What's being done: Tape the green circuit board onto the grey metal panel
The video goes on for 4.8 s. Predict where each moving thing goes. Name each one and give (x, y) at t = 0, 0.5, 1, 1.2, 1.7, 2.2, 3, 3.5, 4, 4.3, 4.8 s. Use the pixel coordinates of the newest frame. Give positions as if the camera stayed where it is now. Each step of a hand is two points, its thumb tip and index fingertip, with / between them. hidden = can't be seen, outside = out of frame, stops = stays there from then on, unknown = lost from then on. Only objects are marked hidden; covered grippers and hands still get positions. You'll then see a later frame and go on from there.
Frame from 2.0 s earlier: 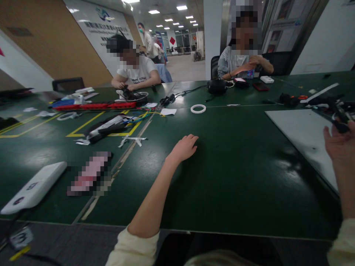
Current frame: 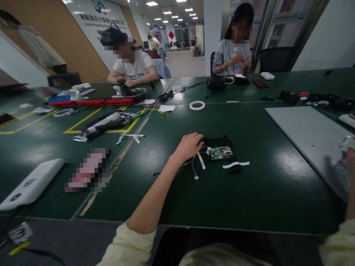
green circuit board in black bracket: (220, 152) (220, 152) (220, 152) (220, 152) (220, 152) (220, 152) (217, 146) (215, 141) (216, 142) (218, 146) (221, 151)
grey metal panel: (317, 143) (317, 143) (317, 143) (317, 143) (317, 143) (317, 143) (313, 145) (278, 149) (244, 157) (225, 160) (222, 161)
white tape strip: (344, 141) (347, 142) (312, 130) (240, 125) (197, 157) (194, 157) (190, 152) (186, 149) (186, 149) (188, 151) (194, 155)
white tape strip: (236, 164) (236, 164) (236, 164) (236, 164) (236, 164) (236, 164) (234, 159) (234, 155) (235, 156) (235, 159) (237, 166)
white tape strip: (201, 160) (201, 160) (201, 160) (201, 160) (201, 160) (201, 160) hidden hidden hidden hidden (200, 169)
left hand: (203, 143)/(205, 138) (207, 144)/(209, 137) (218, 163)/(219, 144) (219, 163)/(219, 145) (211, 163)/(218, 147) (218, 165)/(217, 143) (215, 156)/(215, 129) (212, 152)/(211, 123) (212, 153)/(213, 125) (213, 154)/(214, 129) (218, 161)/(219, 136)

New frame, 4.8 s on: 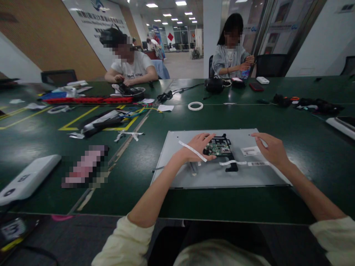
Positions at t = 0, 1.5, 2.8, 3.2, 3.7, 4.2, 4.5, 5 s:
white tape strip: (192, 151) (193, 151) (180, 144) (181, 145) (182, 145) (183, 146) (183, 146) (187, 148)
white tape strip: (199, 162) hidden (200, 153) (200, 154) (200, 155) (200, 155) (200, 154) (200, 147)
left hand: (214, 158)/(216, 135) (216, 157)/(217, 135) (200, 154)/(201, 142) (199, 152)/(200, 147) (200, 156)/(200, 148) (200, 159)/(201, 148) (200, 162)/(202, 146) (206, 157)/(209, 140)
right hand: (258, 140)/(251, 136) (246, 143)/(241, 140) (243, 151)/(241, 153) (244, 151)/(240, 153) (243, 152)/(240, 154) (240, 160)/(238, 161) stops

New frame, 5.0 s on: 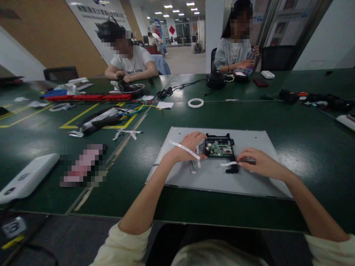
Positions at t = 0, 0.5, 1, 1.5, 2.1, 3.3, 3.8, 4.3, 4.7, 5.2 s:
white tape strip: (185, 149) (193, 153) (192, 152) (192, 153) (206, 160) (209, 164) (212, 167) (213, 169) (213, 167) (208, 163)
left hand: (205, 158)/(208, 140) (213, 159)/(221, 149) (210, 159)/(220, 151) (210, 160)/(221, 150) (234, 164)/(234, 169) (226, 165)/(224, 167) (227, 165)/(224, 167) (227, 165)/(224, 166) (227, 165)/(222, 164) (219, 162)/(216, 164)
right hand: (241, 164)/(237, 164) (240, 160)/(239, 163) (240, 162)/(238, 164) (242, 155)/(238, 154) (238, 163)/(234, 159) (240, 164)/(239, 164) (239, 165)/(238, 166) (242, 166)/(240, 166) (244, 165)/(244, 165) (240, 162)/(233, 153)

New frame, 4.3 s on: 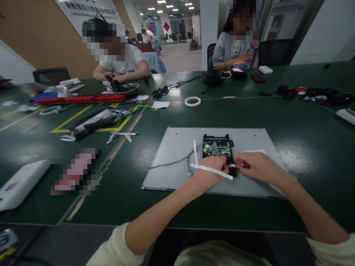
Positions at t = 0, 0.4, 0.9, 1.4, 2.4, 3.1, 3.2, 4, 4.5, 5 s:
white tape strip: (212, 171) (212, 169) (207, 165) (206, 164) (223, 137) (226, 140) stops
left hand: (226, 166)/(223, 167) (227, 166)/(221, 165) (217, 163)/(215, 165) (218, 164)/(215, 165) (215, 145)/(214, 145) (219, 138)/(223, 135) (220, 139)/(223, 136) (221, 141)/(223, 138) stops
right hand: (241, 167)/(239, 167) (244, 166)/(244, 165) (239, 163)/(232, 153) (233, 174)/(227, 173) (239, 145)/(236, 143) (237, 150)/(235, 150) (238, 151)/(235, 150) (241, 152)/(236, 151) (239, 153)/(235, 153) (240, 156)/(235, 155)

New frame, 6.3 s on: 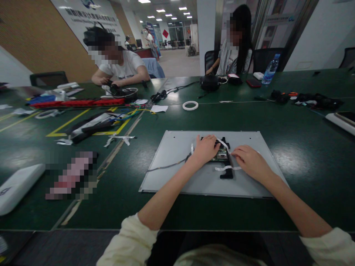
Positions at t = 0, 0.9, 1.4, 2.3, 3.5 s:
green circuit board in black bracket: (219, 153) (219, 153) (239, 138) (253, 137) (294, 133)
grey metal panel: (214, 162) (217, 161) (245, 147) (263, 149) (295, 143)
white tape strip: (223, 143) (222, 141) (249, 132) (261, 132) (291, 125)
white tape strip: (228, 168) (228, 168) (248, 152) hidden hidden
white tape strip: (192, 149) (192, 149) (219, 136) (232, 133) (274, 125)
left hand: (219, 144)/(219, 140) (178, 134)/(180, 130) (183, 138)/(184, 132) (191, 144)/(193, 141) (193, 146)/(195, 140)

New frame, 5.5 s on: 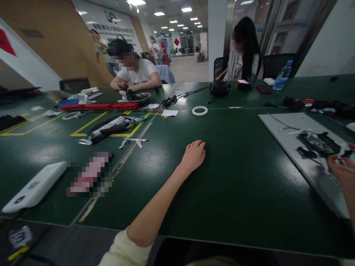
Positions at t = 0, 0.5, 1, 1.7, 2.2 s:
left hand: (205, 150)/(206, 144) (205, 151)/(207, 144) (205, 151)/(207, 144) (214, 152)/(214, 139) (220, 163)/(221, 150)

